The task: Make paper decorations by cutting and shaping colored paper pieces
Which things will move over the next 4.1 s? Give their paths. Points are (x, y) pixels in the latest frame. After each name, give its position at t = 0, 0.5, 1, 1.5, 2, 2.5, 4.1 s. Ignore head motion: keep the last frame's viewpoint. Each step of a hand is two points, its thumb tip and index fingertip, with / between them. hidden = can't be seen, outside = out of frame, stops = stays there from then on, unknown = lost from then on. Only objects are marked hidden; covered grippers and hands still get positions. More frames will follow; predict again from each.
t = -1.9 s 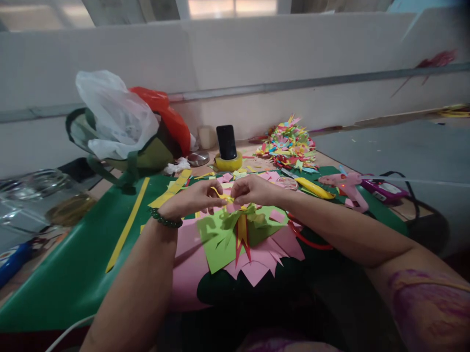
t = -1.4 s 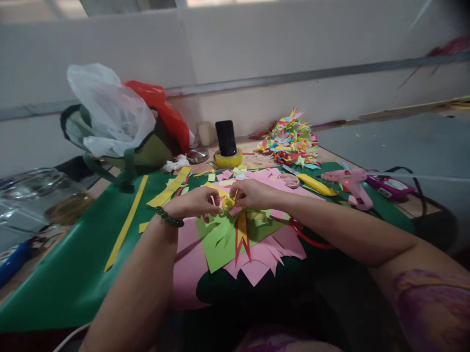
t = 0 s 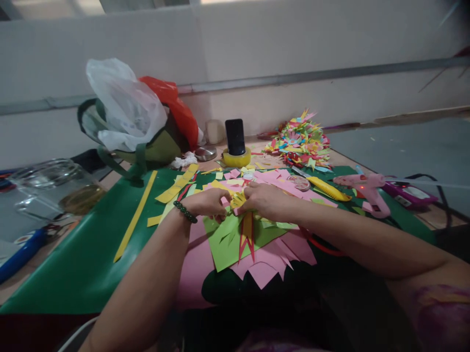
yellow-green paper bow with red tails: (241, 208) (242, 208) (243, 208) (245, 208) (236, 177) (238, 172) (240, 168)
left hand: (223, 216)/(232, 205) (223, 216)/(233, 206) (224, 214)/(232, 206) (247, 197)/(240, 181) (234, 182)/(234, 171) (225, 161)/(227, 152) (239, 172)/(237, 168)
right hand: (248, 210)/(237, 214) (256, 203)/(240, 211) (252, 202)/(242, 210) (249, 196)/(243, 184) (250, 161)/(245, 161) (249, 181)/(240, 166) (247, 178)/(244, 162)

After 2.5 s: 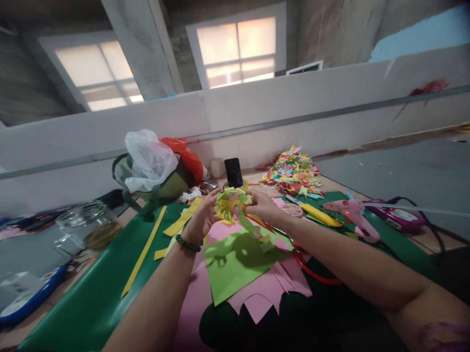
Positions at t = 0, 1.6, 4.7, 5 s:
left hand: (221, 198)/(224, 189) (233, 206)/(233, 201) unknown
right hand: (244, 212)/(236, 199) (241, 209)/(239, 196) (322, 126)/(309, 143) (246, 196)/(244, 182)

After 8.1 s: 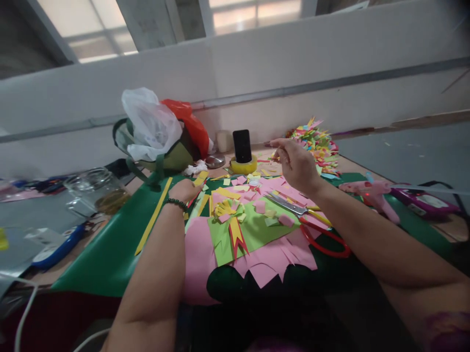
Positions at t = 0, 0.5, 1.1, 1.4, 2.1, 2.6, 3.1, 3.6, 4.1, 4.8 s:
left hand: (206, 186)/(198, 194) (247, 178)/(250, 186) (254, 187)/(245, 191) (237, 170)/(230, 177) (252, 185)/(242, 192) (214, 163)/(213, 171) (177, 149)/(177, 159) (174, 151)/(176, 160) (195, 163)/(189, 160) unknown
right hand: (281, 151)/(270, 145) (250, 178)/(247, 163) (244, 187)/(244, 169) (249, 175)/(250, 166) (243, 188)/(246, 169) (256, 166)/(266, 175) (269, 156)/(271, 160) (270, 152)/(278, 160) (277, 155)/(274, 145) (275, 155)/(274, 150)

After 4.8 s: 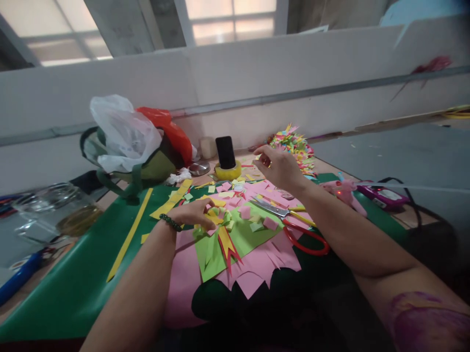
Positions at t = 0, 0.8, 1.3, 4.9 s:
yellow-green paper bow with red tails: (212, 221) (208, 216) (151, 171) (209, 219)
right hand: (256, 161)/(254, 156) (264, 157)/(261, 157) (283, 145)/(275, 146) (305, 230)/(301, 217)

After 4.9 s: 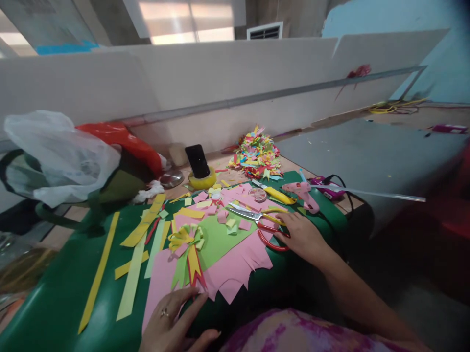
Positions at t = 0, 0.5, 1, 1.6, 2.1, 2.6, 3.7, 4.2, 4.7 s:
yellow-green paper bow with red tails: (188, 244) (188, 244) (188, 244) (188, 244) (188, 244) (188, 245) (128, 238) (129, 253) (122, 255)
light green paper sheet: (211, 242) (211, 242) (211, 242) (211, 242) (211, 242) (211, 242) (216, 238) stops
red-handled scissors: (260, 227) (268, 219) stops
yellow-handled scissors: (261, 215) (268, 205) (271, 208) stops
left hand: (210, 329)/(209, 297) (193, 314)/(174, 265) (202, 306)/(175, 264) (180, 308)/(183, 278) (161, 314)/(177, 282) (188, 256)/(167, 233) (123, 234)/(113, 215) (120, 234)/(121, 223) (102, 237)/(126, 229)
right hand: (276, 230)/(272, 219) (273, 224)/(270, 221) (256, 246)/(253, 234) (236, 248)/(235, 241) (242, 294)/(228, 263) (216, 269)/(208, 266) (219, 283)/(219, 258) (219, 285)/(219, 257) (217, 257)/(217, 247)

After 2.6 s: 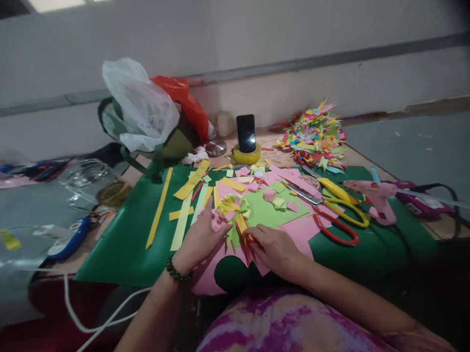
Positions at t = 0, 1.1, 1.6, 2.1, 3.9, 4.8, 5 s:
yellow-green paper bow with red tails: (235, 212) (185, 190) (185, 202) (180, 203) hidden (212, 225) (213, 223)
pink paper sheet with cut-outs: (222, 248) (222, 248) (222, 248) (222, 237) (218, 247) (243, 219) (238, 256)
light green paper sheet: (266, 210) (260, 213) (262, 213) (261, 211) (264, 212) (263, 219) (262, 217)
left hand: (230, 221)/(213, 195) (182, 186)/(174, 167) (179, 185)/(179, 175) (166, 183)/(182, 182) unknown
right hand: (253, 241)/(245, 236) (255, 254)/(257, 233) (255, 256)/(257, 232) (258, 232)/(258, 222) (225, 244)/(211, 231) (263, 219)/(278, 212) (258, 314)/(257, 312)

